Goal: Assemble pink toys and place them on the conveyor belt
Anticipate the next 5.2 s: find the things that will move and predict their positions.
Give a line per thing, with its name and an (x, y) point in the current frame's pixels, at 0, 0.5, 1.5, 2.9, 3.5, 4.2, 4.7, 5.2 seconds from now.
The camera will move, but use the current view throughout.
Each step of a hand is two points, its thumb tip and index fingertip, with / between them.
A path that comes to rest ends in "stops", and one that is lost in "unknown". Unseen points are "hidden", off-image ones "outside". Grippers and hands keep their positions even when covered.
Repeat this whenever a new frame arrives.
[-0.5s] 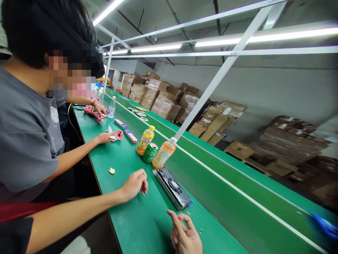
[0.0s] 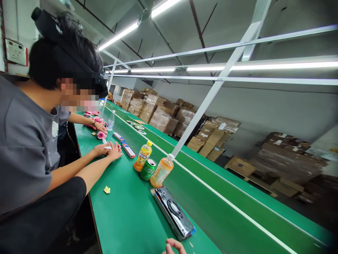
pink toy camera: (123, 163) (130, 175) (150, 245) (132, 248) (130, 248) (129, 244) (130, 249) outside
small silver battery: hidden hidden (116, 224) hidden hidden (126, 215) (127, 230) (129, 249)

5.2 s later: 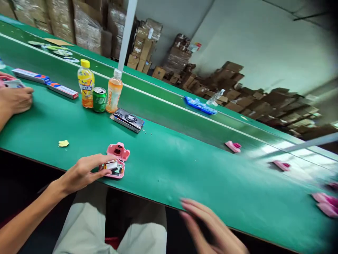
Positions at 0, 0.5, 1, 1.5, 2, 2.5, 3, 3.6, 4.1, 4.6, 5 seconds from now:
pink toy camera: (116, 162) (109, 162) (111, 159) (112, 157) (115, 158) (117, 161) (107, 155) (114, 146) (123, 146) (132, 153) (132, 158)
small silver battery: (111, 166) (106, 161) (109, 165) (111, 165) (112, 167) (114, 168) (105, 160) hidden hidden hidden hidden
left hand: (109, 171)/(118, 159) (104, 164)/(112, 153) (104, 158)/(108, 160) (107, 170)/(111, 162) (105, 171)/(111, 165) (106, 174)/(111, 169) (98, 161)/(97, 144) (98, 138)/(110, 133) (108, 138)/(110, 133) (122, 151)/(120, 142) (122, 151)/(122, 146)
right hand: (180, 212)/(177, 203) (116, 164)/(109, 167) (121, 171)/(110, 167) (120, 175)/(113, 167) (118, 176)/(110, 169) (112, 142)/(127, 151) (119, 149)/(112, 141) (116, 136)/(116, 130) (119, 152)/(123, 144) (134, 159)/(130, 155) (138, 161)/(133, 160)

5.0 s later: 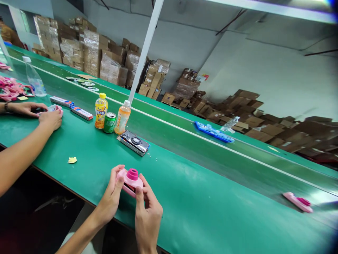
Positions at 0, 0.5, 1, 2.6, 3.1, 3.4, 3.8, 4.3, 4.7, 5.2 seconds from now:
pink toy camera: (131, 181) (128, 174) (155, 152) (197, 148) stops
pink toy camera: (55, 109) (55, 109) (55, 109) (55, 109) (64, 117) (70, 121) (113, 161) (139, 188) (139, 188) (142, 181)
small silver battery: hidden hidden hidden hidden hidden hidden (95, 155) (116, 174) stops
left hand: (121, 173)/(123, 168) (123, 172)/(125, 168) (133, 179)/(131, 170) (80, 148)/(80, 151) (71, 123)/(58, 112) (77, 129)/(70, 117) (116, 171)/(111, 150) (113, 176)/(114, 167) (117, 178)/(113, 178) (116, 174)/(112, 168)
right hand: (137, 186)/(133, 184) (135, 186)/(136, 190) (159, 161)/(164, 164) (172, 157)/(168, 156) unknown

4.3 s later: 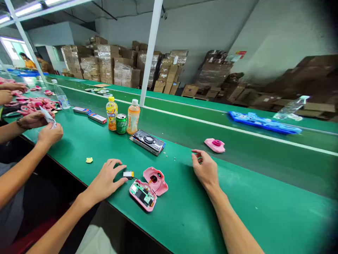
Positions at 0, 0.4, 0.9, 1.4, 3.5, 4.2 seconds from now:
pink toy camera: (148, 188) (148, 188) (152, 181) (145, 185) (137, 188) (137, 186)
small silver battery: (128, 174) (126, 175) (125, 174) (125, 180) (132, 189) (136, 189)
left hand: (125, 176)/(126, 167) (128, 178)/(124, 178) (125, 173)/(124, 167) (127, 181)/(126, 170) (134, 185)/(125, 178) (129, 187)/(133, 183)
right hand: (191, 153)/(190, 151) (145, 169)/(145, 162) (126, 182)/(126, 180) (128, 177)/(129, 180) (191, 252)/(197, 240) (141, 195)/(135, 189)

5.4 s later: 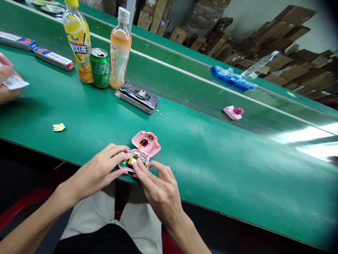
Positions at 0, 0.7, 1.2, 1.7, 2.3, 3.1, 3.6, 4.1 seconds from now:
pink toy camera: (139, 154) (138, 154) (134, 154) (138, 156) (128, 139) (135, 142) (199, 99) (191, 94)
left hand: (126, 169)/(133, 158) (126, 171)/(128, 163) (122, 168)/(122, 143) unknown
right hand: (141, 173)/(133, 162) (132, 122)/(150, 134) (147, 144)/(142, 141) (141, 142)/(125, 140) (139, 149)/(132, 144) (149, 149)/(147, 142) (202, 100)/(202, 102) (190, 97)/(204, 93)

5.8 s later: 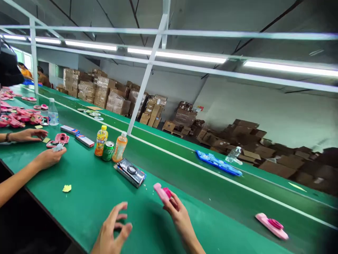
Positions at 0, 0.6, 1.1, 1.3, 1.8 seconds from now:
pink toy camera: (163, 194) outside outside outside outside
left hand: (127, 224)/(129, 207) outside/(106, 228) outside/(101, 229) outside/(101, 229) outside/(96, 229)
right hand: (165, 197)/(164, 191) outside (111, 249)/(114, 253) (108, 243)/outside (103, 235)/(110, 252)

